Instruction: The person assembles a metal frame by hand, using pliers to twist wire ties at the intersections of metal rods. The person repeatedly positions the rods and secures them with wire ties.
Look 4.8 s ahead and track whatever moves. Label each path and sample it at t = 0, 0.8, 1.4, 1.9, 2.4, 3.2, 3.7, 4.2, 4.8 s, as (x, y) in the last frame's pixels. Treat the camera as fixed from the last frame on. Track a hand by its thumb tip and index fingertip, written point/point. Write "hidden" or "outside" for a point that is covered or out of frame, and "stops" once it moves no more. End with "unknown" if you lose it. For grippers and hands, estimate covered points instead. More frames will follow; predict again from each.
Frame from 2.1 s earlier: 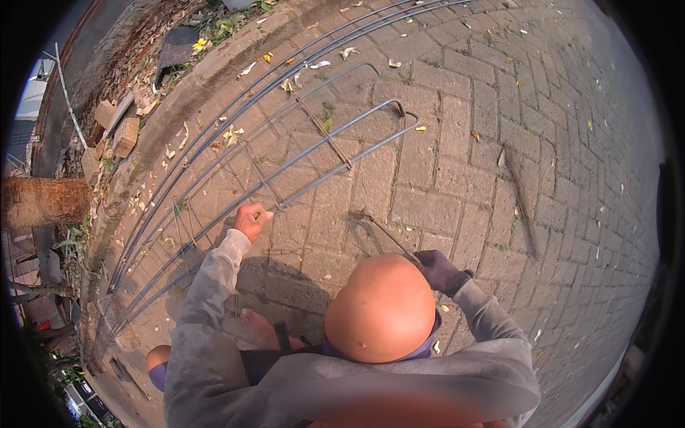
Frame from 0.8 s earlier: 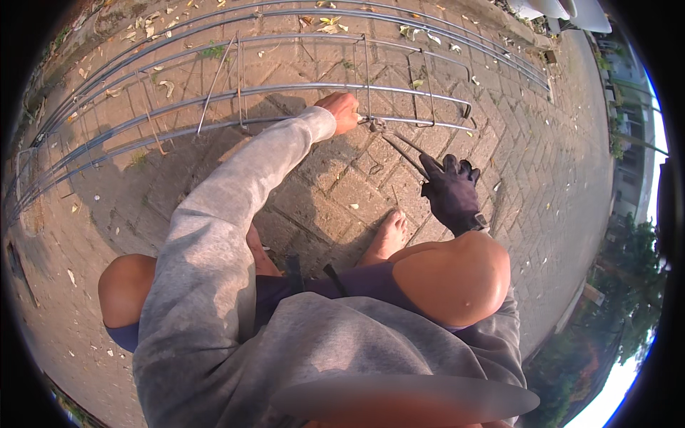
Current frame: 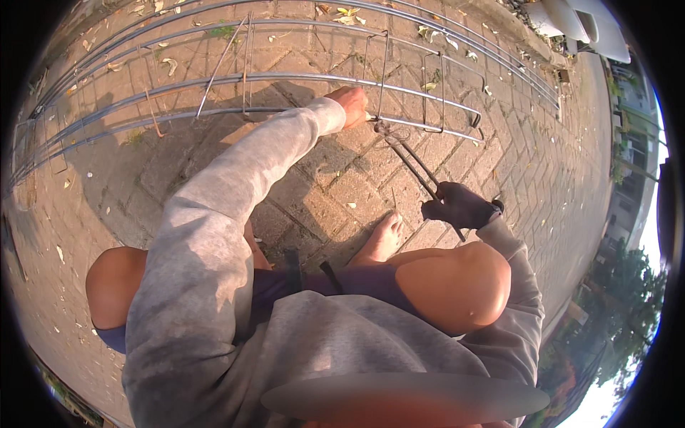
long steel pincer pliers: (413, 166) (427, 139) (414, 157) (422, 153) (420, 146) (413, 164) (418, 157) stops
right hand: (431, 208)/(441, 207) (463, 167)/(469, 166) (431, 209)/(435, 210) (444, 197)/(454, 200) (449, 183)/(455, 183) (426, 218)/(431, 218) (440, 208)/(440, 204) (438, 216)/(446, 211) (444, 199)/(451, 215)

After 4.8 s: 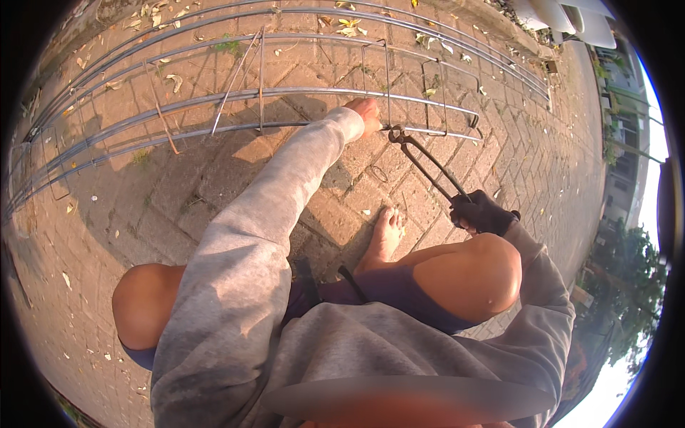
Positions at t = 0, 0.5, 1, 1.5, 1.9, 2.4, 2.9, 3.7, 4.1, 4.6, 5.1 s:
long steel pincer pliers: (428, 166) (423, 179) (382, 193) stops
rebar cage with stirrups: (281, 88) (278, 86) (276, 86) (274, 87) (285, 85) (300, 86) (288, 90) (286, 85) (306, 84) (351, 85) (379, 85)
left hand: (378, 126)/(368, 124) (373, 127)/(359, 126) (365, 127)/(349, 125) (362, 128)/(346, 127) (353, 48)/(355, 35) (353, 45)/(357, 39) (347, 41)/(354, 35) (344, 43)/(348, 37) (340, 41)/(344, 34) (329, 41)/(332, 33) (333, 42)/(334, 35)
right hand: (455, 204)/(461, 218) (451, 228)/(434, 232) (423, 208)/(430, 185) (365, 75)/(367, 82) (363, 74)/(365, 80) (386, 82)/(385, 90) (481, 137)/(478, 140) (479, 150)/(476, 150) (473, 127)/(467, 130) (468, 130)/(456, 136) (475, 135)/(463, 139)

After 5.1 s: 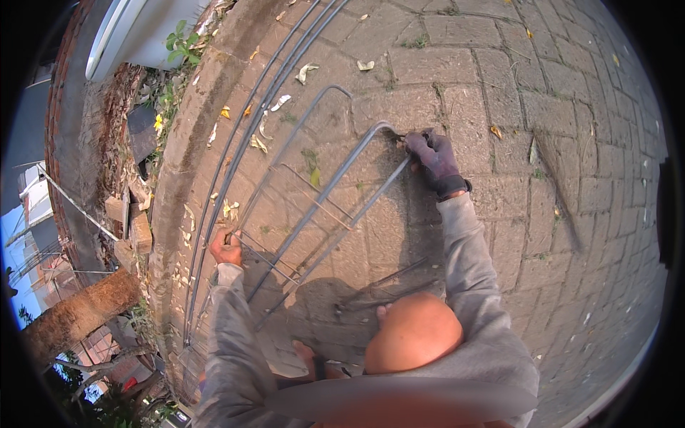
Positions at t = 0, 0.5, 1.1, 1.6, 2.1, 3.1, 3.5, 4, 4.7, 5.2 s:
long steel pincer pliers: (383, 289) (383, 289) (383, 289) (383, 289) (380, 286) (365, 292) (377, 283) (396, 283) (391, 255) (386, 252)
rebar cage with stirrups: (248, 289) (248, 285) (250, 282) (253, 276) (258, 272) (248, 278) (247, 279) (246, 280) (243, 288) (243, 288)
left hand: (237, 232)/(231, 229) (236, 229)/(232, 226) (241, 221)/(236, 217) (247, 206)/(243, 197) (250, 204)/(244, 192) (246, 210)/(244, 196) (246, 211)/(243, 197) stops
right hand: (416, 133)/(414, 148) (444, 123)/(432, 129) (375, 254)/(375, 246) (363, 270)/(364, 265) (368, 292)/(357, 274) (362, 302)/(366, 292) (369, 297)/(374, 281) (376, 315)/(383, 302) (384, 259)/(387, 258) (388, 261)/(388, 253)

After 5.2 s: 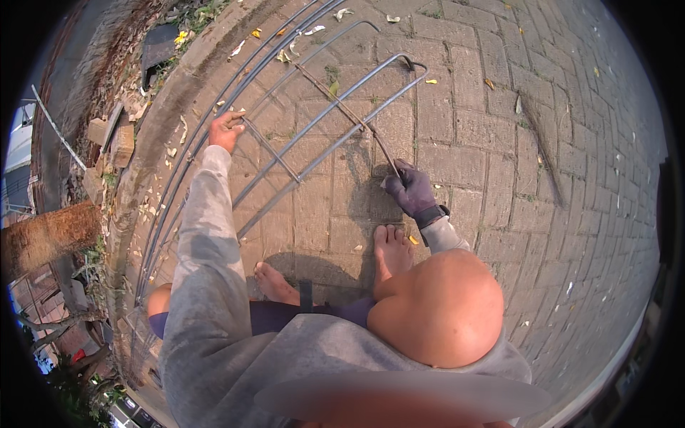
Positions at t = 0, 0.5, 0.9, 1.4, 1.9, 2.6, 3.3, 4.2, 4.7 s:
long steel pincer pliers: (392, 166) (423, 164) (433, 168) stops
rebar cage with stirrups: (222, 211) (223, 214) (227, 208) (232, 213) (229, 215) (240, 205) (240, 203) (232, 210) (232, 210)
left hand: (243, 129)/(243, 113) (245, 129)/(246, 113) (248, 124)/(250, 110) (250, 125)/(250, 111) (250, 128)/(252, 113) (254, 123)/(253, 112) (253, 119)/(254, 107) (149, 273)/(145, 259) (198, 227)/(195, 213)
right hand: (392, 176)/(390, 174) (426, 175)/(444, 158) (364, 186)/(366, 168) (322, 192)/(320, 176) (320, 185)/(312, 173) (333, 189)/(328, 172) (413, 192)/(415, 183) (384, 181)/(383, 169) (421, 204)/(431, 189)

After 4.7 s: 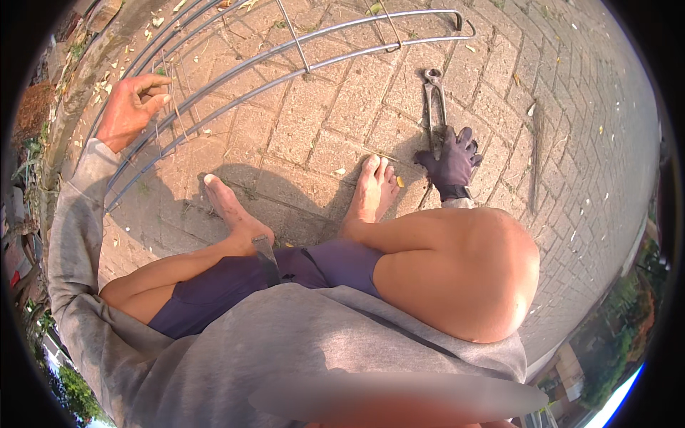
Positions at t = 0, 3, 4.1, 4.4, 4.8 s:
bundle of thin tie wires: (535, 166) outside (208, 379) (235, 386) (207, 394)
right hand: (417, 150)/(431, 139) outside outside outside outside

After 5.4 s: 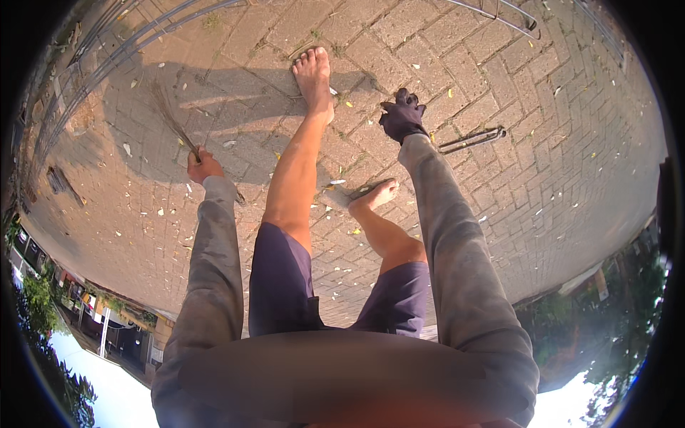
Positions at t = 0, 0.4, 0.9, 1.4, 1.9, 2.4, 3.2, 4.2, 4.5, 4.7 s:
rebar cage with stirrups: (171, 16) (171, 16) (171, 16) (171, 16) outside outside outside outside stops
bundle of thin tie wires: (193, 148) (209, 80) (209, 80) hidden hidden hidden hidden hidden hidden hidden
single wire tie: hidden hidden (465, 91) (499, 51) outside outside hidden hidden hidden hidden
left hand: (201, 146)/(192, 146) (326, 110)/(323, 80) (417, 77)/(428, 79) (495, 46)/(476, 54) outside outside outside outside stops
right hand: (384, 119)/(386, 105) (390, 104)/(389, 102) (515, 93)/(484, 75) (516, 76)/(509, 67) outside outside outside (535, 34)/(530, 34) (534, 33)/(527, 34) (530, 34)/(526, 40)

